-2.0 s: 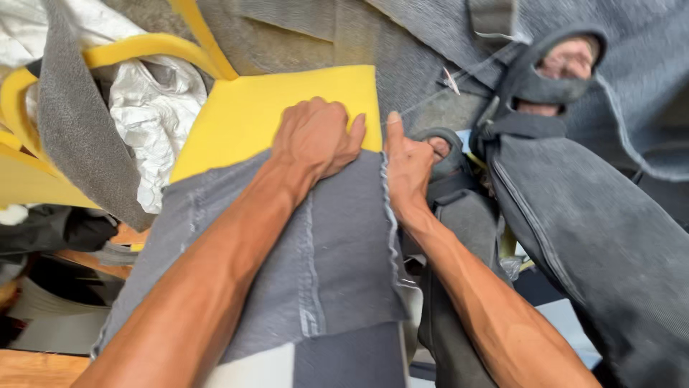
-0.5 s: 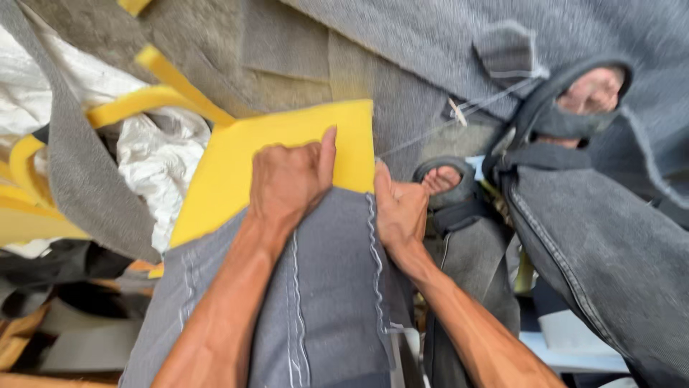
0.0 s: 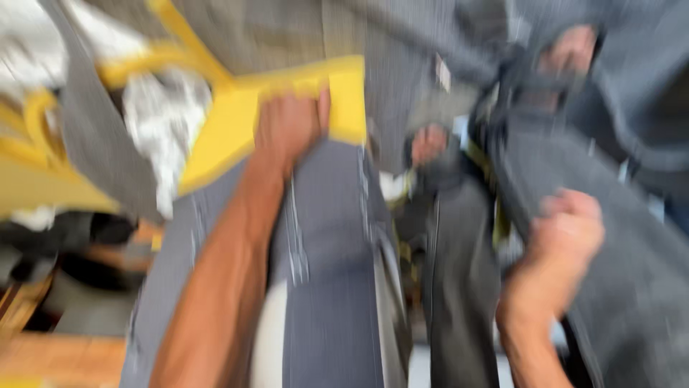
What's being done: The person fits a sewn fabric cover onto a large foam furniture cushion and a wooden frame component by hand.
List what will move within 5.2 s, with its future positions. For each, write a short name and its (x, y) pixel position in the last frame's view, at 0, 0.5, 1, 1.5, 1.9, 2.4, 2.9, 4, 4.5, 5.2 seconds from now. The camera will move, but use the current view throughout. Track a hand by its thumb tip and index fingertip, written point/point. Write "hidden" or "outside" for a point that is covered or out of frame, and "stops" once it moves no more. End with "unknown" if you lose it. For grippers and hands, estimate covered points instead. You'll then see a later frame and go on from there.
grey and cream striped fabric cover: (296, 269) (294, 261) (284, 256) (283, 303) (282, 333) (279, 330) (282, 314) outside outside outside
left hand: (327, 90)/(310, 109) (326, 72)/(311, 98) (331, 69)/(311, 89) (339, 146)/(311, 135) (378, 281)/(328, 215) (330, 216)/(306, 210) (308, 173)/(290, 168) outside outside outside
right hand: (522, 217)/(520, 202) (382, 230)/(375, 211) (376, 223)/(379, 212) (334, 173)/(336, 173) (345, 170)/(340, 175) (371, 240)/(359, 239) (342, 261)/(355, 242) (306, 217)/(311, 193) (231, 250)/(247, 219) (207, 253)/(227, 220)

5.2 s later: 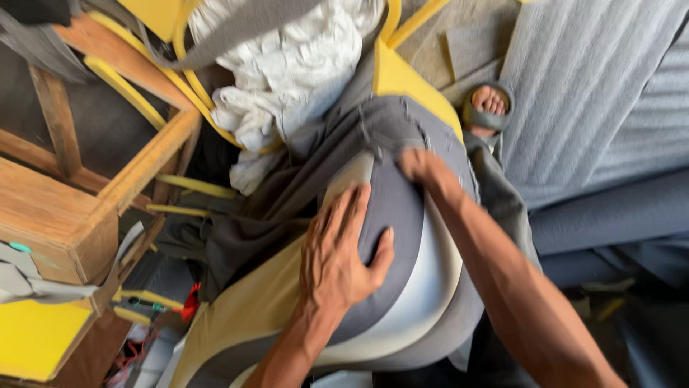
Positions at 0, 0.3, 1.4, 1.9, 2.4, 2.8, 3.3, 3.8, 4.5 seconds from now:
grey and cream striped fabric cover: (366, 253) (363, 247) (379, 200) (410, 199) (393, 221) (377, 214) (378, 196) (365, 209) (436, 291)
left hand: (387, 239)/(363, 190) (382, 238)/(357, 190) (369, 89)/(359, 106) (491, 8)/(477, 17) (455, 161)/(451, 133) (453, 169)/(447, 166) (458, 140)/(451, 140) (463, 137)/(453, 126) (426, 331)/(452, 293)
right hand: (394, 166)/(393, 154) (387, 153)/(389, 143) (395, 92)/(397, 103) (407, 91)/(410, 93) (472, 186)/(459, 187) (450, 181)/(441, 175) (466, 158)/(447, 145) (450, 163)/(435, 176) (464, 317)/(452, 278)

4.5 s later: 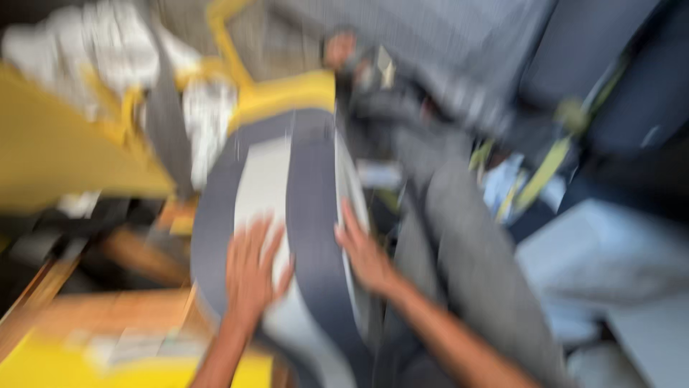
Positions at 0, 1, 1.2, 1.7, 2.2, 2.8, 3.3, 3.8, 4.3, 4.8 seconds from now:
grey and cream striped fabric cover: (282, 237) (276, 247) (248, 241) (263, 251) (233, 326) (302, 351) (315, 348) (310, 350) (293, 354) (304, 344)
left hand: (292, 270)/(283, 233) (284, 259)/(275, 223) (281, 255)/(268, 222) (285, 256)/(264, 220) (222, 274)/(192, 259) (227, 320)/(209, 334) (291, 345)/(273, 343) (280, 320)/(295, 309) (259, 322)/(266, 316) (257, 309)/(273, 305)
right hand: (339, 240)/(346, 210) (313, 156)/(319, 136) (377, 130)/(379, 119) (296, 169)/(295, 150) (222, 257)/(197, 232) (221, 277)/(209, 265) (292, 328)/(257, 324) (262, 352)/(256, 344) (263, 351)/(249, 343) (295, 340)/(277, 336)

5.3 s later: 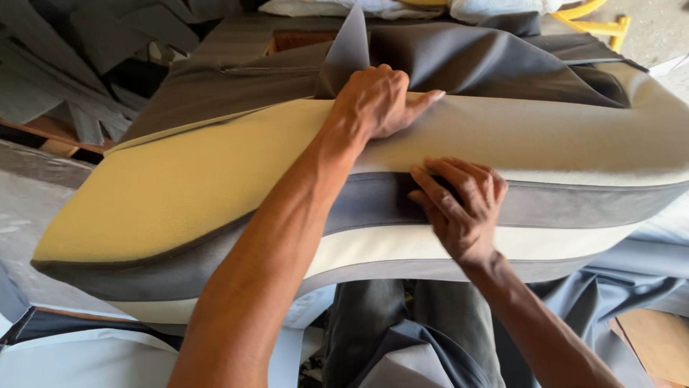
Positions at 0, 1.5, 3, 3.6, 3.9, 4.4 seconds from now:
grey and cream striped fabric cover: (350, 183) (389, 185) (493, 191) (450, 180) (559, 186) (474, 176)
left hand: (434, 99)/(385, 116) (504, 113)/(451, 110) (599, 111)/(535, 114) (559, 83)/(521, 98) (601, 106)/(549, 109) (611, 80)/(567, 99)
right hand: (415, 195)/(422, 173) (609, 240)/(673, 242) (602, 216)/(593, 196) (647, 216)/outside (665, 167)/outside outside

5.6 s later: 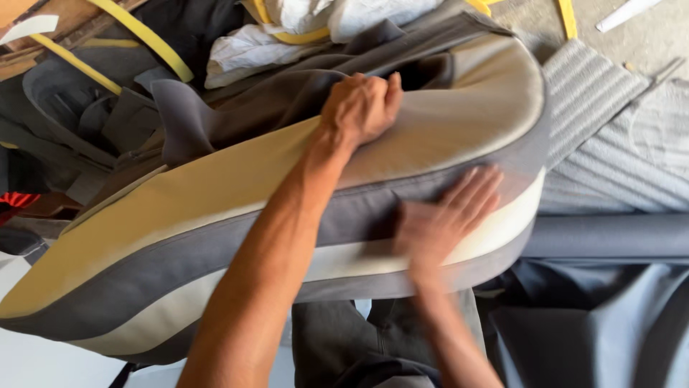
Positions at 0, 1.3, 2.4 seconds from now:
grey and cream striped fabric cover: (301, 199) (235, 229) (199, 230)
left hand: (396, 71)/(375, 96) (303, 113)/(295, 107) (218, 129)/(222, 145)
right hand: (429, 198)/(498, 174) (214, 204)/(225, 160) (154, 256)/(169, 214)

